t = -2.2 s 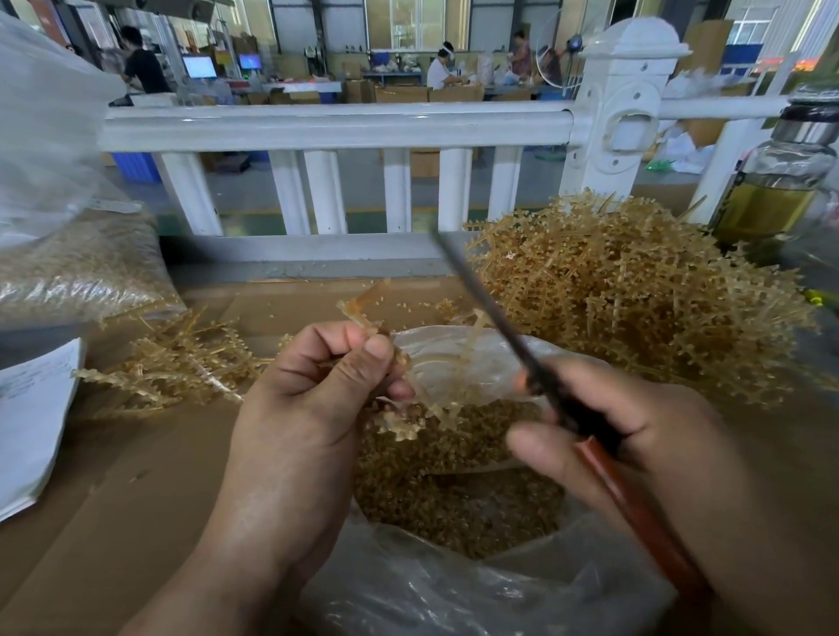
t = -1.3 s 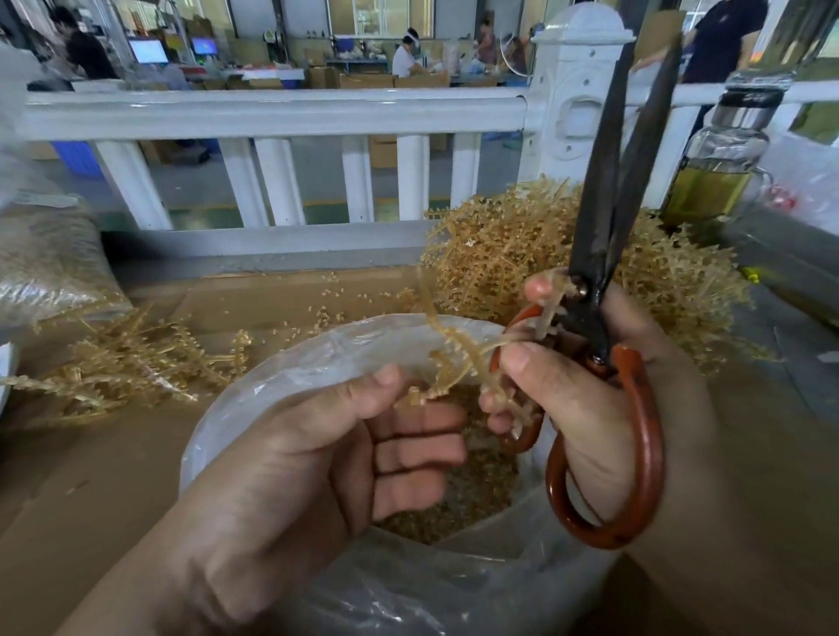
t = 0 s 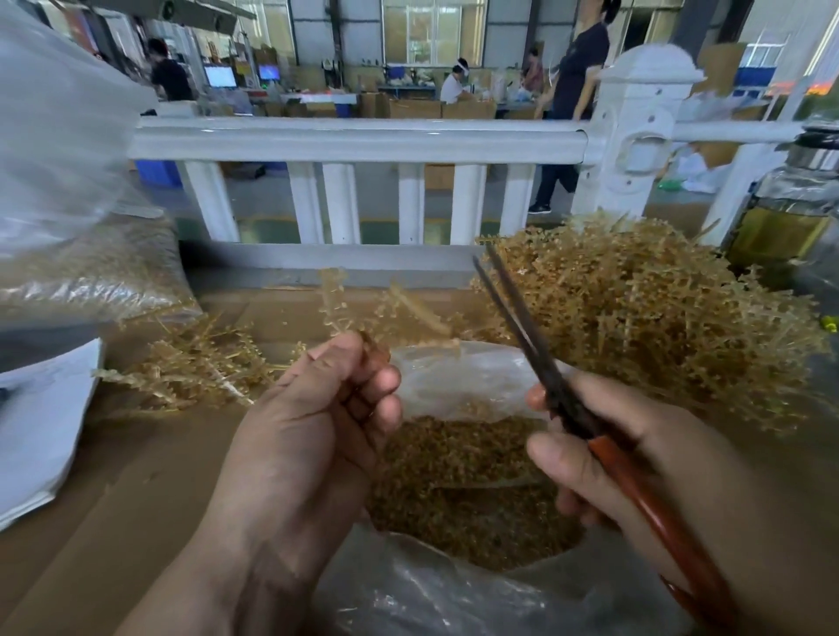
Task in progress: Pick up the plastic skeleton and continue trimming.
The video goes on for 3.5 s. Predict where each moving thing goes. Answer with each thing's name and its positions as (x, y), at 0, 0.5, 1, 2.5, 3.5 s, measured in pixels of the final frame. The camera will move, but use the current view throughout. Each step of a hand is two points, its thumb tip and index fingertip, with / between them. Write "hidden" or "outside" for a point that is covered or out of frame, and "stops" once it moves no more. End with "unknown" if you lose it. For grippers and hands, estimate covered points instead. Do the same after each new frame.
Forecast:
red-handled scissors: (579, 420) (540, 447) (544, 456) (550, 468) hidden
amber plastic skeleton: (370, 330) (362, 316) (362, 329) (390, 336) hidden
left hand: (358, 340)/(366, 339) (360, 329)/(366, 335) (352, 340)/(354, 350) (367, 346)/(384, 354) unknown
right hand: (560, 449)/(510, 383) (507, 538)/(484, 390) (490, 513)/(495, 401) (501, 516)/(512, 459) unknown

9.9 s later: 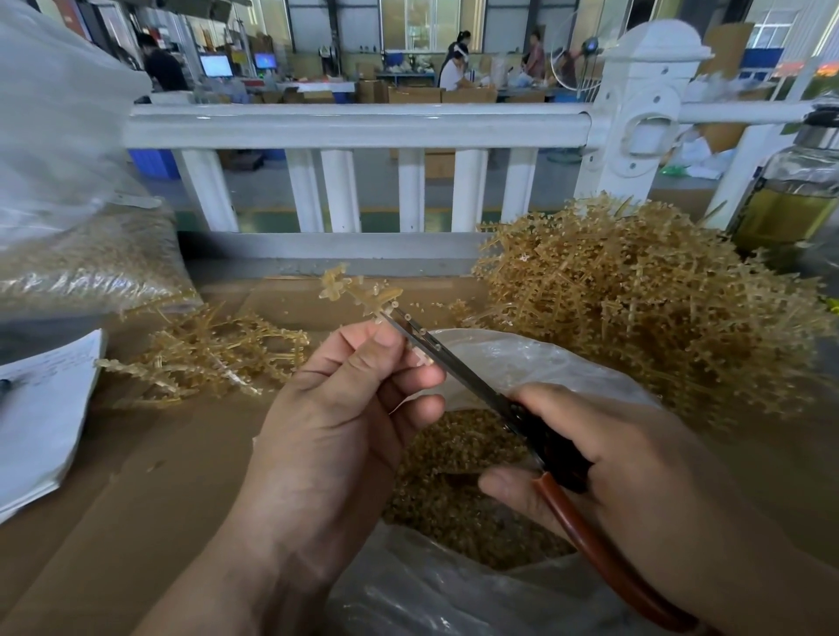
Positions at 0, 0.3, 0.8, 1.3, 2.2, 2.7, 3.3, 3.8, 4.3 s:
left hand: (401, 336)/(404, 339) (400, 339)/(402, 343) (402, 333)/(402, 346) (397, 339)/(404, 345) (399, 342)/(406, 348) (397, 338)/(405, 355) stops
right hand: (485, 489)/(478, 406) (481, 489)/(472, 412) (482, 471)/(488, 436) (482, 468)/(490, 437) (486, 464)/(492, 433) (486, 470)/(496, 435) (490, 461)/(529, 461) stops

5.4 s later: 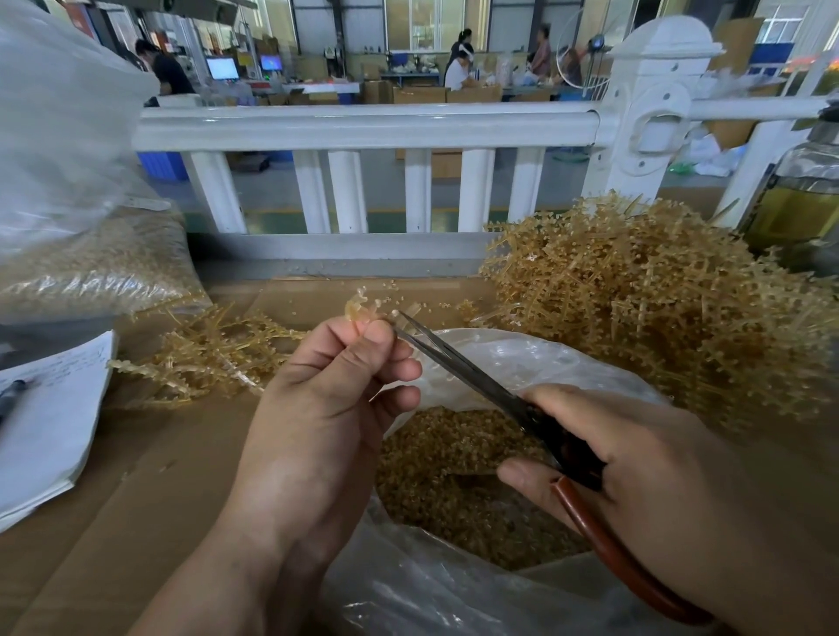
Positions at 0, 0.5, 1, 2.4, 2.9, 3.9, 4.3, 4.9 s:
amber plastic skeleton: (378, 325) (401, 328) (419, 341) (422, 353) (430, 364) stops
left hand: (389, 332)/(393, 346) (413, 346)/(411, 363) (416, 344)/(412, 364) (393, 336)/(405, 350) (399, 338)/(421, 362) (395, 343)/(413, 362) (386, 338)/(399, 337) (383, 321)/(398, 342)
right hand: (507, 468)/(499, 420) (509, 462)/(504, 423) (505, 462)/(492, 412) (507, 471)/(538, 452) (506, 464)/(513, 437) (509, 469)/(534, 458) (502, 480)/(533, 454) (500, 465)/(522, 441)

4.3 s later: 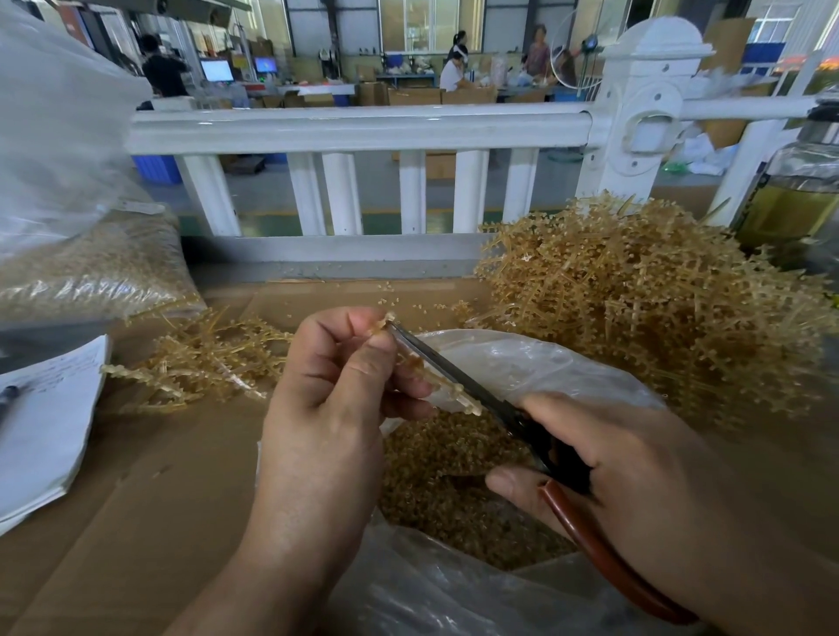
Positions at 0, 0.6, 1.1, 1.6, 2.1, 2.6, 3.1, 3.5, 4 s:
amber plastic skeleton: (419, 367) (421, 368) (413, 376) (394, 387) (397, 387) (398, 382) (397, 382) (411, 390) (411, 391)
left hand: (379, 341)/(391, 340) (374, 324)/(391, 345) (379, 333)/(387, 350) (363, 329)/(376, 328) (366, 327)/(375, 331) (371, 328)/(380, 338) (372, 331)/(375, 345) (381, 334)/(385, 350) (382, 334)/(386, 351)
right hand: (493, 480)/(525, 454) (492, 465)/(514, 441) (488, 471)/(494, 431) (482, 475)/(500, 443) (482, 473)/(502, 443) (481, 471)/(496, 439) (479, 474)/(493, 435) (485, 471)/(492, 438) (483, 466)/(490, 436)

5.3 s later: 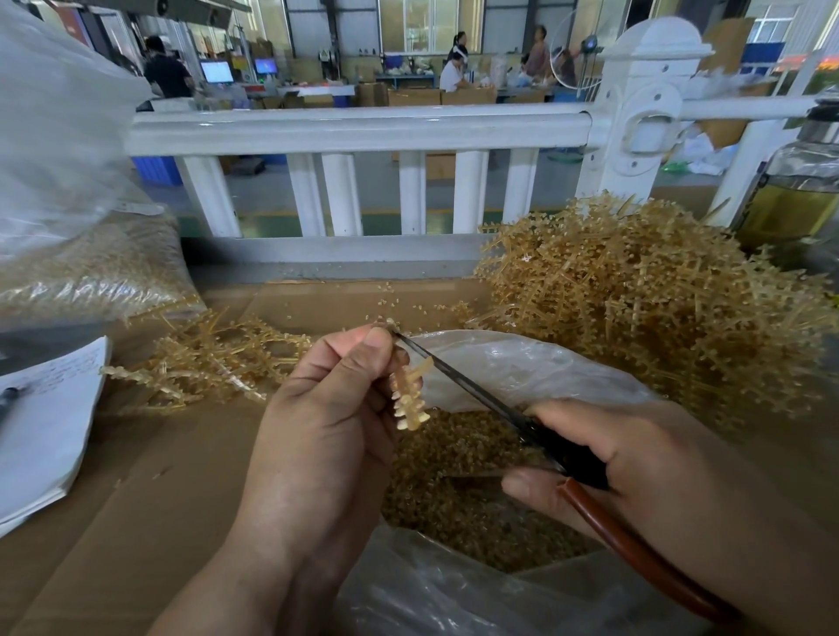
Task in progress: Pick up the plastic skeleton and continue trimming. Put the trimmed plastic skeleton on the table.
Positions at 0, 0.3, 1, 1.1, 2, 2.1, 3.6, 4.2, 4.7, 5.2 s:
red-handled scissors: (553, 446) (552, 445) (550, 442) (551, 443) (559, 439) (573, 426) (606, 382) (659, 325) (610, 352) (566, 396)
amber plastic skeleton: (405, 383) (394, 377) (412, 381) (411, 382) (400, 374) (418, 401) hidden hidden hidden hidden
open plastic bag of trimmed pieces: (468, 494) (468, 494) (468, 494) (468, 494) (468, 494) (468, 494) (466, 471) (461, 473) (451, 467) (458, 484)
left hand: (389, 339)/(394, 343) (390, 338)/(395, 339) (404, 343)/(409, 352) (405, 345)/(413, 352) (391, 337)/(400, 346) (419, 343)/(425, 348) (293, 328)/(296, 318) (369, 374)/(314, 312) (446, 409)/(418, 367) (494, 464)/(464, 413)

